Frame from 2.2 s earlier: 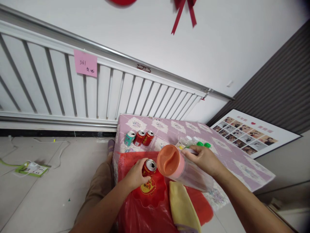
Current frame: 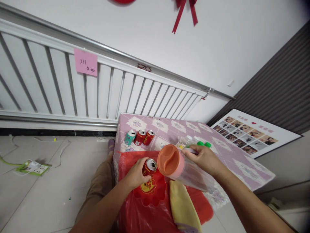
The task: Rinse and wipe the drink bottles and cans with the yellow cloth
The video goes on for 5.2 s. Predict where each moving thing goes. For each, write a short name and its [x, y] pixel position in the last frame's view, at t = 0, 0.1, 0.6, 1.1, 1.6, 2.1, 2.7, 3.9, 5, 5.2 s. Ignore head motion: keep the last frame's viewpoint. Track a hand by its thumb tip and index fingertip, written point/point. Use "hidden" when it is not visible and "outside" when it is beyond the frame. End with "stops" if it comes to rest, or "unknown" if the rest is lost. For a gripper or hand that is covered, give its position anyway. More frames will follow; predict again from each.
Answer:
clear pitcher with orange lid: [184, 169] [184, 169] [180, 170] [181, 154] [170, 144] stops
yellow cloth: [183, 206] [183, 206] [183, 206] [183, 206] [183, 206] [183, 206] [184, 206] [163, 182] [160, 182] [157, 186]
right hand: [182, 150]/[193, 157] [182, 150]/[193, 158] [182, 152]/[192, 160] [203, 140]/[204, 152] [190, 143]/[185, 149] [190, 162]/[187, 160] [187, 199]/[189, 191] [166, 174]/[168, 167] [161, 176]/[165, 165] [159, 180]/[161, 167]

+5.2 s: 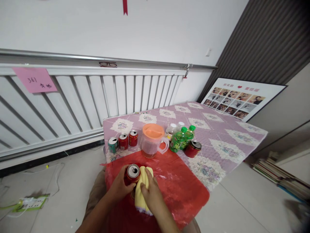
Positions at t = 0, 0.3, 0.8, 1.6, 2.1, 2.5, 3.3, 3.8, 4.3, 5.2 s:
yellow cloth: [144, 190] [145, 186] [146, 188] [147, 186] [147, 188] [147, 189] [147, 190] [147, 187] stops

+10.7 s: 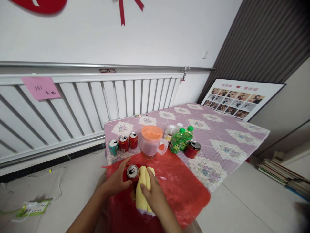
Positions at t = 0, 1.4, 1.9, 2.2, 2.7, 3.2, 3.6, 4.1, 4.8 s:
left hand: [129, 181]/[132, 159] [131, 182]/[129, 161] [131, 180]/[129, 162] [130, 182]/[128, 159] stops

